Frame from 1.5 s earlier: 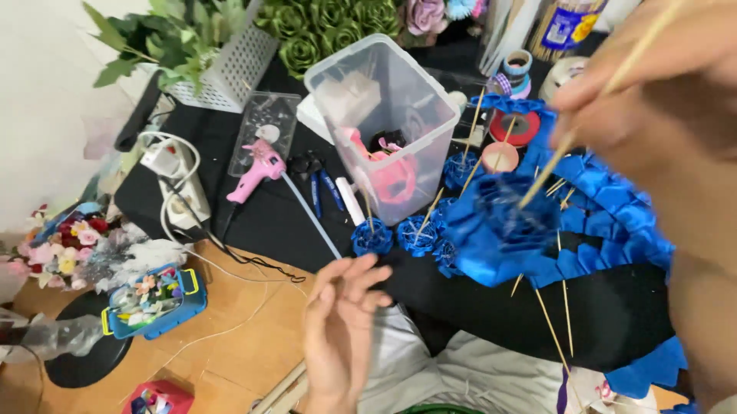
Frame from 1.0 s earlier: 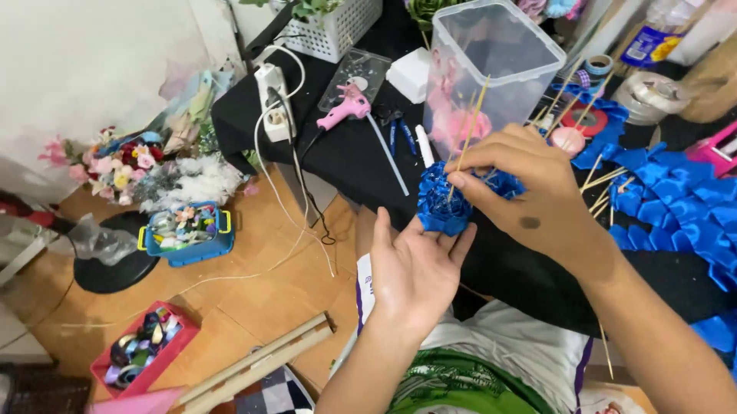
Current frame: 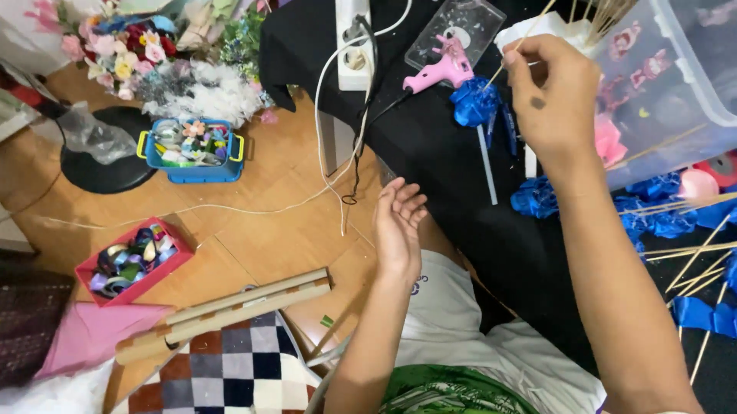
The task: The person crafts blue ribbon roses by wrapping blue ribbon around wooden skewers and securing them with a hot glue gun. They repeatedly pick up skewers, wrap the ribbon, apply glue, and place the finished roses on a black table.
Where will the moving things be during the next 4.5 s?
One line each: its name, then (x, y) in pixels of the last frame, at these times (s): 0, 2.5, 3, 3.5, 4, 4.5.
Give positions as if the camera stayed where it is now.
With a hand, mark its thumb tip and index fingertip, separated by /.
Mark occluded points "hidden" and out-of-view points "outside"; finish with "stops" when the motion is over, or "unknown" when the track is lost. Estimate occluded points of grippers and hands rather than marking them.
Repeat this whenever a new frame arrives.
blue ribbon rose on a skewer: (476, 102) hidden (321, 30) stops
blue petal ribbon on a wooden skewer: (697, 315) (697, 315) (697, 315) (697, 315) (687, 320) (705, 336)
right hand: (513, 51)/(505, 61) (512, 214)/(529, 173) (532, 233)/(546, 197) outside outside outside

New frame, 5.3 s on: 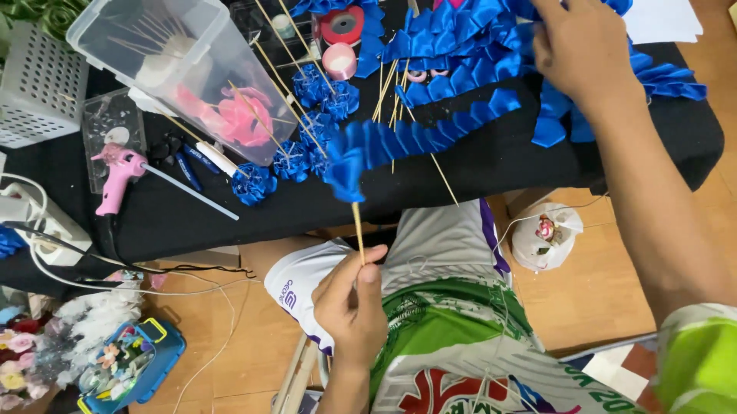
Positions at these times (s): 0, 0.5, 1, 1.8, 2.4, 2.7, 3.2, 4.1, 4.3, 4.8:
blue petal ribbon on a wooden skewer: (355, 159) (478, 193) (520, 254) (560, 321) (564, 307) (576, 307) (575, 314) (531, 285) (537, 296) (549, 320)
pile of blue ribbon petal strips: (541, 52) (585, 166) stops
left hand: (375, 265)/(389, 249) (401, 276)/(427, 277) (414, 275)/(432, 279) (452, 316)/(463, 314) (450, 306)/(454, 310) (457, 311)/(459, 318) (465, 310)/(467, 310) (435, 294)/(444, 293) (438, 301)/(443, 299) (452, 312)/(444, 317)
right hand: (546, 25)/outside (568, 172)/(530, 121) (503, 268)/(500, 276) (543, 325)/(513, 310) (543, 310)/(522, 304) (555, 298)/(552, 319) (542, 312)/(528, 281) (516, 311)/(499, 290) (518, 311)/(500, 290) (515, 328)/(509, 293)

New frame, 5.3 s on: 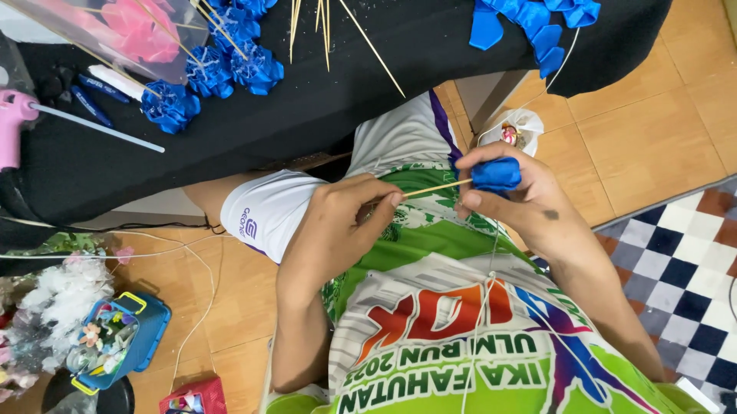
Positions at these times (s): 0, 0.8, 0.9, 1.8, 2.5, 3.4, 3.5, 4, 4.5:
blue petal ribbon on a wooden skewer: (495, 175) (493, 172) (494, 178) (487, 150) (491, 157) (474, 137) (470, 133) (445, 217) (447, 216)
left hand: (394, 196)/(401, 202) (394, 195)/(398, 196) (396, 196)/(400, 198) (385, 185)/(387, 187) (386, 185)/(393, 188) (382, 183)/(381, 188) (381, 180)/(378, 187) (394, 183)/(397, 178) (407, 184)/(416, 183)
right hand: (465, 197)/(461, 168) (469, 206)/(456, 160) (472, 206)/(461, 167) (551, 123)/(457, 148) (527, 138)/(467, 140) (519, 143)/(469, 131) (509, 157)/(471, 122) (465, 233)/(467, 162) (454, 262)/(456, 178)

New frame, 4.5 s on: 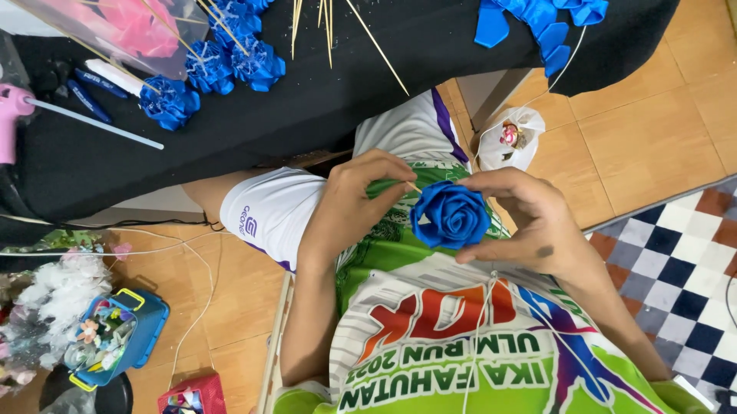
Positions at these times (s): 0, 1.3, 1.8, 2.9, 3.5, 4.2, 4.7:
blue petal ribbon on a wooden skewer: (449, 215) (475, 186) (462, 188) (439, 153) (439, 149) (419, 179) (414, 174)
left hand: (408, 183)/(418, 181) (420, 211)/(436, 206) (432, 212)/(434, 169) (408, 188)/(420, 180) (413, 188)/(421, 179) (408, 201)/(400, 175) (397, 197)/(394, 172)
right hand: (455, 262)/(459, 177) (481, 214)/(518, 186) (462, 215)/(488, 156) (448, 181)/(459, 119) (443, 168)/(459, 111) (424, 205)/(424, 160) (413, 206)/(412, 152)

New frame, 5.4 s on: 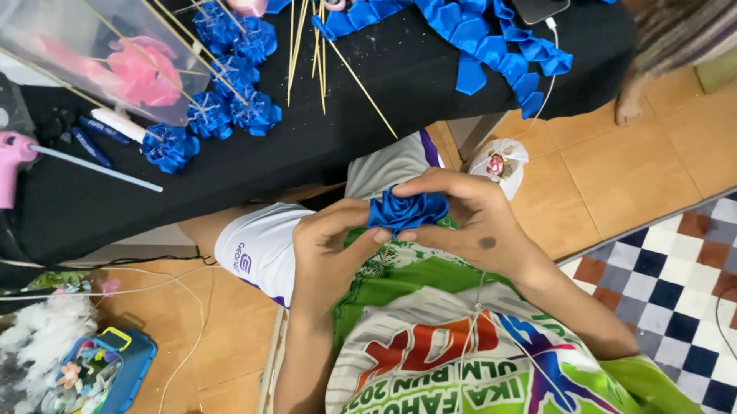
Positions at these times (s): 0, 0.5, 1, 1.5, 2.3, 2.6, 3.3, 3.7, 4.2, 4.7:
blue petal ribbon on a wooden skewer: (408, 210) (414, 206) (495, 134) (483, 142) (404, 191) (401, 200) (400, 199) (403, 189) (450, 145) (414, 159)
pink hot glue gun: (11, 159) (11, 159) outside outside (290, 329) (334, 302) (336, 294) (326, 306) (11, 183) outside
left hand: (392, 231)/(391, 219) (392, 225)/(391, 209) (9, 183)/outside outside (327, 339)/(288, 307) (373, 304)/(328, 288) (370, 292)/(325, 290) (319, 288)/(316, 278) (28, 210)/outside (220, 201)/(217, 179)
right hand: (397, 239)/(396, 189) (413, 231)/(413, 184) (492, 154)/(514, 109) (481, 163)/(497, 118) (409, 217)/(405, 168) (405, 227)/(395, 178) (407, 220)/(395, 175) (417, 200)/(403, 177) (468, 147)/(442, 148) (431, 171)/(414, 178)

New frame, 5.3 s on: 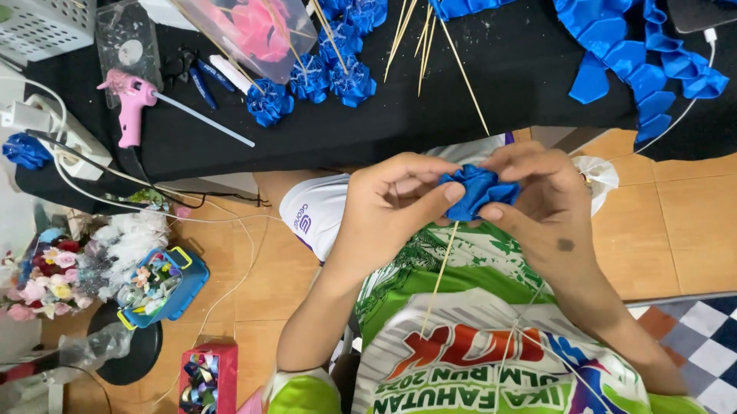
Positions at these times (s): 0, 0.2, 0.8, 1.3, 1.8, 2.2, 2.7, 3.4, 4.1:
blue petal ribbon on a wooden skewer: (477, 193) (480, 205) (477, 203) (495, 192) (533, 164) (517, 143) (462, 167) (453, 178) (473, 203)
left hand: (457, 192)/(459, 171) (460, 196)/(463, 180) (470, 209)/(469, 192) (457, 203)/(462, 169) (471, 232)/(483, 206) (463, 238)/(468, 196) (448, 227)/(452, 228) (448, 239)/(451, 235) (467, 261)/(467, 253)
right hand: (487, 208)/(506, 177) (497, 232)/(505, 219) (473, 227)/(499, 196) (481, 204)/(487, 157) (522, 174)/(540, 136) (522, 147)/(520, 120) (495, 187)/(500, 128) (453, 229)/(503, 133) (463, 201)/(452, 176)

